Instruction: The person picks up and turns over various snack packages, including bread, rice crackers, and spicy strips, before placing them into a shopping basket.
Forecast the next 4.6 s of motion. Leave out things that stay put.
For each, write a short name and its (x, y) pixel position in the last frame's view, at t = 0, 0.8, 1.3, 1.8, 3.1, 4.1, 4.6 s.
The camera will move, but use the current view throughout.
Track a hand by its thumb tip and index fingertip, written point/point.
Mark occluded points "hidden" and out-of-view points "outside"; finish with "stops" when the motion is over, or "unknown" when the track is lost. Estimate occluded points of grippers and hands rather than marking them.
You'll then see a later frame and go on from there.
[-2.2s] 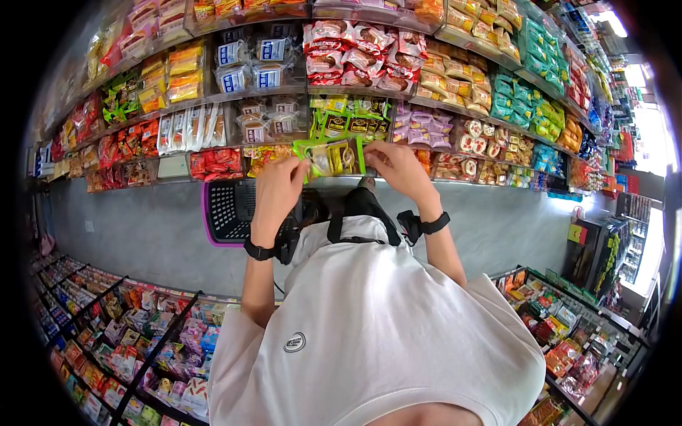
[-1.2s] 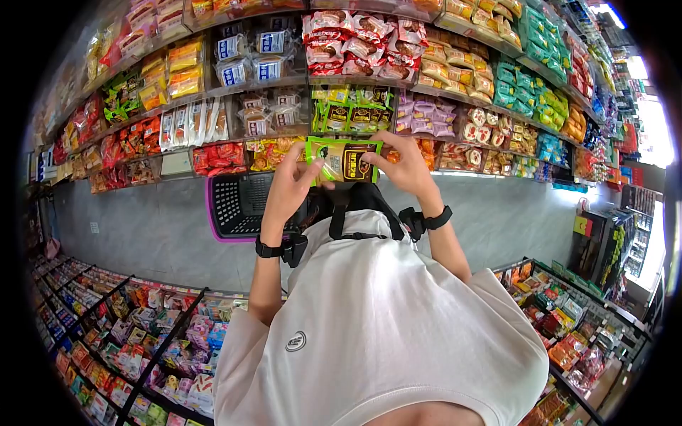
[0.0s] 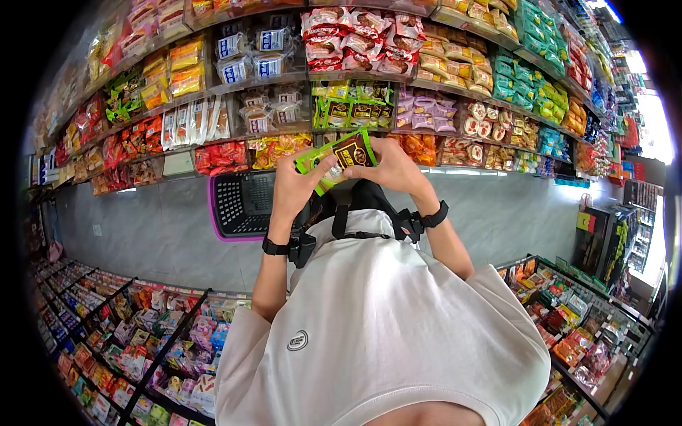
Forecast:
green snack packet: (337, 161) (343, 170) (338, 169) (337, 160) (341, 173) (393, 112) (382, 112)
left hand: (332, 156)/(328, 152) (339, 159)/(338, 158) (336, 160)/(331, 158) (336, 169)/(328, 159) (335, 173)/(328, 164) (323, 189)/(318, 178) (334, 183)/(331, 172)
right hand: (346, 169)/(350, 148) (347, 152)/(347, 138) (348, 151)/(345, 143) (348, 152)/(342, 135) (358, 177)/(360, 157) (395, 106)/(396, 104) (386, 94)/(383, 92)

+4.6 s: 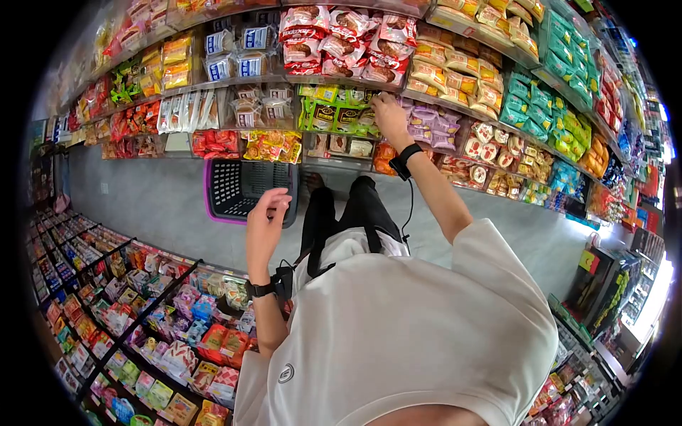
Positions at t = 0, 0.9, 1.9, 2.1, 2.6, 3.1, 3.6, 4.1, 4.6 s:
clear-wrapped bread with maroon and white label: (277, 111) (277, 111) (256, 120) (285, 157) (345, 204) (383, 215) (390, 202) (382, 172) (377, 165)
left hand: (284, 200)/(285, 188) (232, 152)/(231, 145) (266, 127)/(244, 100) (288, 173)/(268, 124) (343, 225)/(336, 169) (370, 233)/(377, 172) (381, 225)/(403, 168) (376, 194)/(381, 136) (389, 180)/(374, 123)
right hand: (374, 102)/(372, 100) (382, 212)/(384, 213) (385, 215)/(386, 209) (351, 192)/(355, 151) (359, 243)/(355, 153) (401, 197)/(404, 151) (404, 158)/(404, 141) (409, 152)/(400, 134) (398, 170)/(402, 158)

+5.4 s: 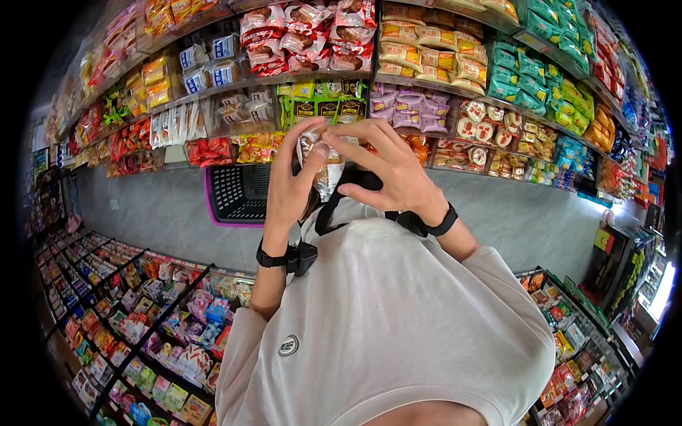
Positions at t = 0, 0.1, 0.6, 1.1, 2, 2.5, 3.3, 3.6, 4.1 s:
clear-wrapped bread with maroon and white label: (321, 160) (320, 158) (331, 159) (331, 159) (333, 155) (313, 149) (304, 153) (309, 151) (323, 156)
left hand: (329, 146)/(323, 118) (321, 142)/(318, 117) (329, 149)/(327, 124) (327, 150)/(326, 124) (320, 143)/(329, 123) (291, 138)/(308, 116) (269, 140)/(304, 115) (272, 138)/(307, 114) (298, 137)/(315, 119)
right hand: (340, 184)/(327, 144) (339, 191)/(326, 154) (333, 186)/(334, 178) (329, 187)/(332, 178) (327, 164)/(326, 134) (327, 171)/(330, 114) (334, 171)/(343, 161) (336, 172)/(348, 159) (328, 189)/(317, 162)

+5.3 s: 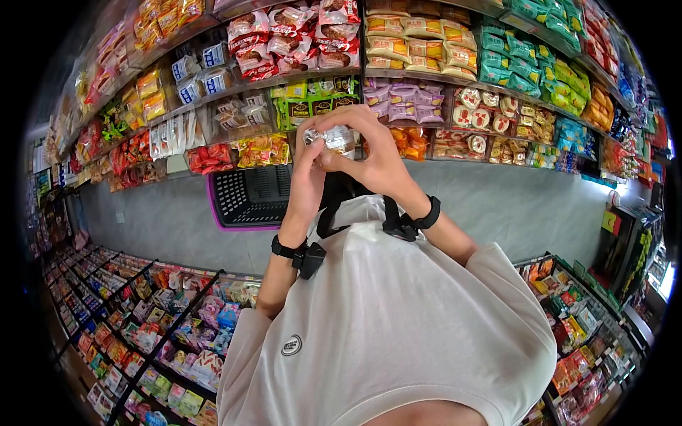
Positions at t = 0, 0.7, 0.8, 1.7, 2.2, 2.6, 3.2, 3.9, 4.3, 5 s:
clear-wrapped bread with maroon and white label: (331, 144) (330, 152) (325, 154) (282, 147) (271, 159) (237, 159) (227, 122) (248, 124) stops
left hand: (315, 135)/(323, 115) (309, 134)/(321, 117) (301, 134)/(317, 118) (246, 138)/(281, 119) (238, 143)/(280, 131) (215, 147)/(235, 135) (236, 117)/(227, 113) (257, 126)/(239, 108) (283, 165)/(282, 154) (441, 212)/(441, 203)
right hand: (325, 161)/(323, 130) (318, 168)/(318, 135) (314, 174)/(314, 132) (315, 162)/(326, 148) (301, 168)/(285, 131) (279, 178)/(273, 140) (344, 182)/(357, 168) (356, 218)/(365, 208) (439, 256)/(427, 247) (471, 291)/(471, 282)

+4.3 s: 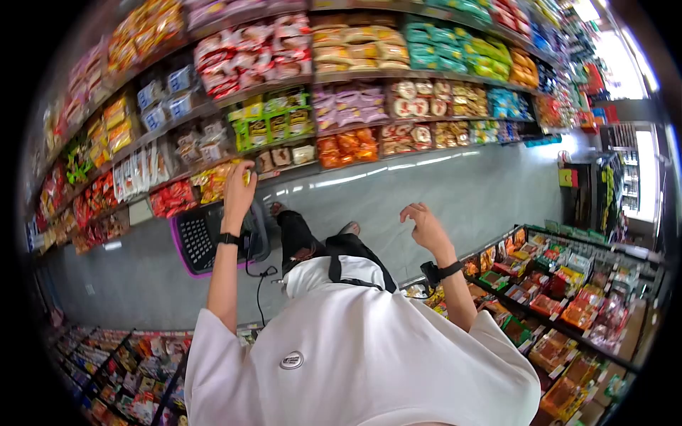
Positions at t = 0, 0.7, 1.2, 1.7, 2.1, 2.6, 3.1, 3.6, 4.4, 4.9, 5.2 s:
round rice cracker pack with red print: (406, 91) (406, 91) (406, 91) (399, 92) (422, 102) (520, 106) (525, 112) (522, 120) stops
left hand: (254, 171)/(251, 162) (409, 178)/(407, 171) (418, 110)/(404, 95) (410, 98)/(386, 82) (436, 108)/(415, 97) (522, 116)/(513, 89) (526, 112)/(515, 98) (519, 110)/(512, 109) (530, 112)/(524, 109) (529, 109)/(526, 109) (524, 104)/(521, 109)
right hand: (420, 224)/(406, 217) (459, 262)/(456, 253) (469, 260)/(467, 257) (507, 203)/(504, 201) (509, 166)/(507, 164) (535, 114)/(531, 113) (535, 116)/(532, 116) (530, 118)/(529, 121) (536, 120)/(534, 115) stops

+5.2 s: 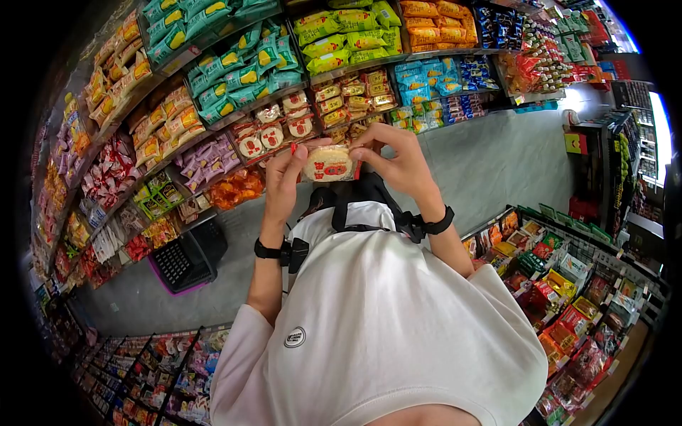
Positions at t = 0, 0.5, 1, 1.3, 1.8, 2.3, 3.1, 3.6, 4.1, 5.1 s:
round rice cracker pack with red print: (329, 163) (332, 163) (339, 174) (338, 177) (332, 171) (335, 162) (339, 165) (338, 171) (335, 179) (334, 177)
left hand: (301, 144)/(325, 141) (305, 145)/(331, 143) (312, 155)/(338, 151) (320, 170)/(344, 165) (329, 183)/(327, 163) (325, 178)/(327, 167) (330, 176)/(332, 169) (328, 182)/(328, 175) (320, 194)/(320, 186) (333, 200)/(327, 155)
right hand: (353, 151)/(356, 146) (358, 151)/(358, 147) (359, 152)/(361, 150) (356, 163)/(358, 160) (357, 164)/(352, 153) (358, 170)/(349, 167) (357, 167)/(352, 164) (349, 168)/(336, 157) (359, 173)/(342, 173) (355, 196)/(338, 149)

